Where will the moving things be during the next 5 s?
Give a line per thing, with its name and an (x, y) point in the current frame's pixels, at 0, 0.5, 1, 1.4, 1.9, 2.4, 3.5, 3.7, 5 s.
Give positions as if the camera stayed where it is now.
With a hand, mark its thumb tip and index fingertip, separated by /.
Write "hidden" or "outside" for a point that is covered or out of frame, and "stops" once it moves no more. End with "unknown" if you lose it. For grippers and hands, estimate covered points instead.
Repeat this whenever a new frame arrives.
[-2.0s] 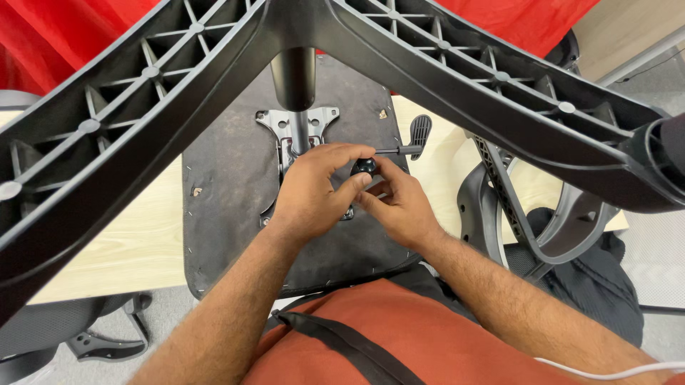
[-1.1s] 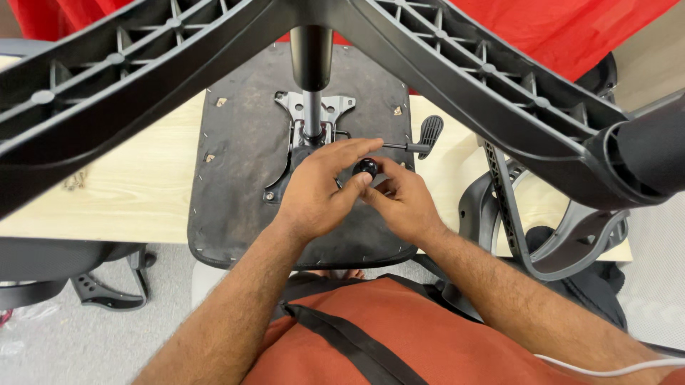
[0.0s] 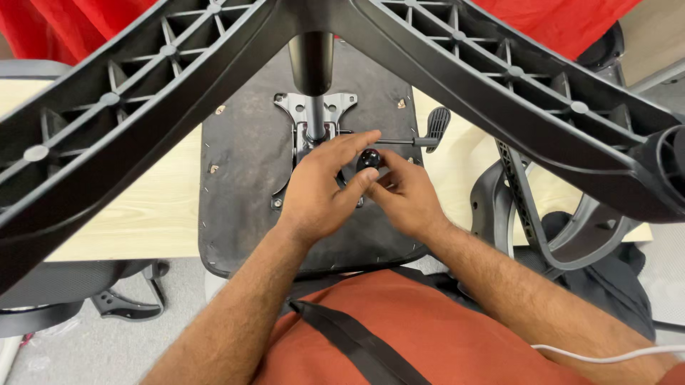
black-handled screwdriver: (367, 161) (366, 170) (369, 167) (367, 169) (366, 169) (366, 174) (370, 178) (369, 174) (371, 156)
left hand: (373, 174)/(375, 135) (383, 177)/(368, 154) (373, 178)/(375, 151) (378, 180)/(369, 158) (376, 181)/(378, 148) (378, 184)/(372, 162) (383, 187)/(377, 166) (385, 183)/(371, 166) (372, 171)/(370, 143)
right hand: (365, 182)/(366, 162) (362, 191)/(366, 158) (365, 185)/(366, 163) (365, 187)/(367, 155) (364, 186)/(363, 156) (362, 193)/(367, 162) (368, 198)/(372, 163) (367, 199)/(372, 164) (366, 176)/(372, 152)

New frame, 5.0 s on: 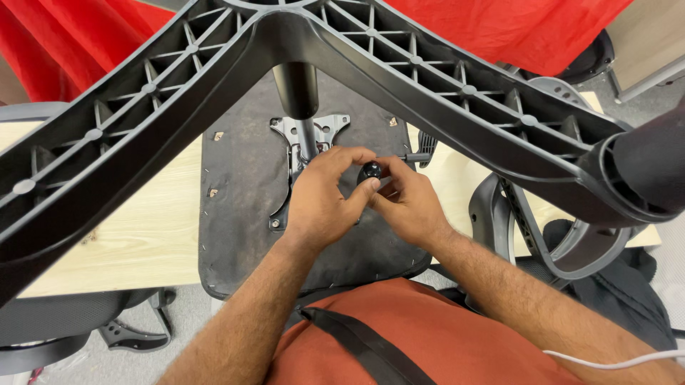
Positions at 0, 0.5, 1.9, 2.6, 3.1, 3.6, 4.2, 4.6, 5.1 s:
black-handled screwdriver: (369, 172) (371, 175) (371, 176) (367, 179) stops
left hand: (370, 186)/(368, 160) (379, 186)/(379, 162) (367, 181)/(380, 154) (378, 194)/(366, 167) (360, 183)/(370, 166) (371, 189)/(363, 162) (371, 192)/(362, 172) (365, 186)/(376, 160) (381, 193)/(364, 173)
right hand: (365, 192)/(371, 168) (367, 193)/(372, 166) (369, 193)/(369, 163) (364, 194)/(366, 169) (358, 202)/(364, 170) (361, 196)/(366, 170) (358, 202)/(368, 169) (364, 197)/(364, 172) (361, 206)/(367, 175)

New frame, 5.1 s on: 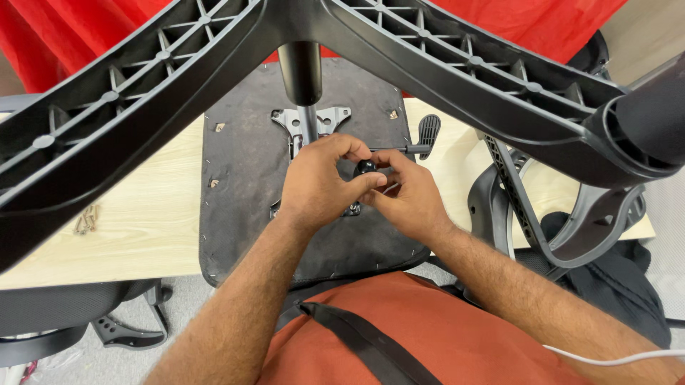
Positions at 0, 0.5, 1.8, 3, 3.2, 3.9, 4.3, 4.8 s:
left hand: (382, 179)/(364, 159) (364, 173)/(376, 151) (377, 177)/(364, 156) (373, 163)/(378, 135) (366, 162)/(373, 141) (371, 167)/(383, 141) (371, 171)/(366, 151) (375, 182)/(374, 142)
right hand: (361, 193)/(367, 163) (361, 185)/(359, 160) (360, 187)/(368, 161) (367, 178)/(368, 153) (366, 182)/(369, 148) (370, 177)/(370, 148) (378, 178)/(370, 147) (368, 184)/(359, 161)

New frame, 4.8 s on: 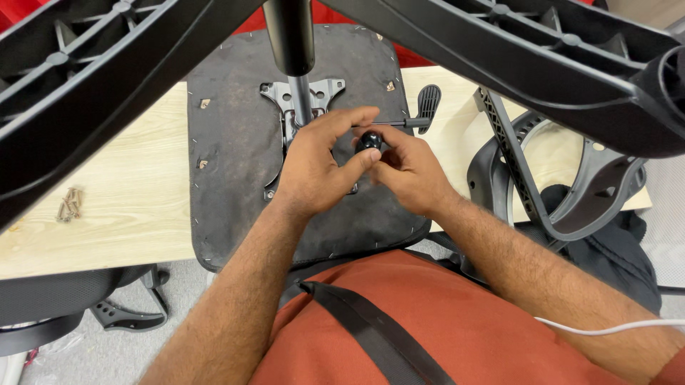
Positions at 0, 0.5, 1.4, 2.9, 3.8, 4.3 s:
left hand: (374, 157)/(372, 115) (370, 165)/(382, 125) (367, 165)/(377, 128) (378, 164)/(364, 128) (377, 167)/(366, 123) (369, 162)/(362, 138)

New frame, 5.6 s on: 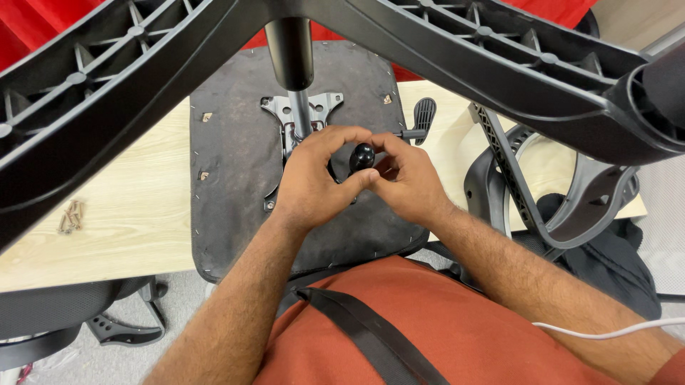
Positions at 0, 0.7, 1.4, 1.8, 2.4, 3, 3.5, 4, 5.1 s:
left hand: (372, 176)/(367, 140) (370, 174)/(354, 151) (359, 170)/(358, 146) (371, 172)/(365, 129) (375, 174)/(362, 148) (359, 165)/(363, 139) (370, 172)/(354, 146) (361, 165)/(365, 139) (371, 177)/(360, 154)
right hand: (363, 174)/(363, 148) (355, 176)/(363, 153) (352, 184)/(360, 146) (362, 178)/(359, 147) (358, 181)/(368, 151) (356, 176)/(355, 144) (356, 174)/(361, 152) (355, 179)/(359, 147) (355, 192)/(365, 157)

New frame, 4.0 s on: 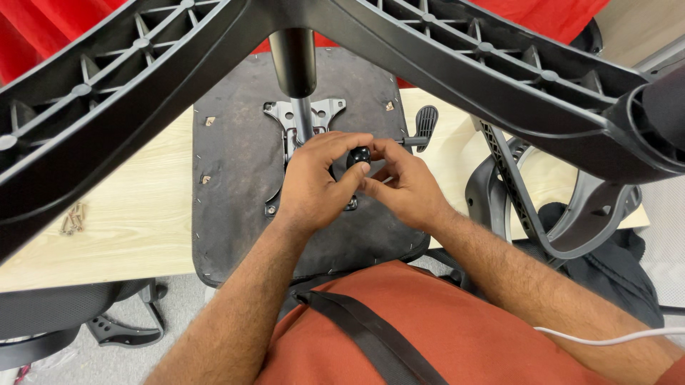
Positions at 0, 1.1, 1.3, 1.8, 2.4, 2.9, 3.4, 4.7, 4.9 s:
black-handled screwdriver: (359, 159) (362, 165) (365, 168) (368, 164) (362, 165) (371, 169) (371, 166) (360, 166) (358, 162)
left hand: (364, 167)/(368, 141) (373, 179)/(363, 156) (378, 185)/(363, 156) (364, 198)/(355, 140) (373, 190)/(361, 166) (361, 192)/(368, 171) (374, 195)/(368, 161) (364, 184)/(363, 156) (358, 184)/(358, 161)
right hand: (358, 181)/(361, 149) (357, 194)/(368, 159) (362, 187)/(367, 161) (371, 183)/(365, 144) (359, 176)/(364, 140) (380, 181)/(359, 141) (368, 171)/(360, 141) (368, 173)/(347, 147) (353, 177)/(356, 139)

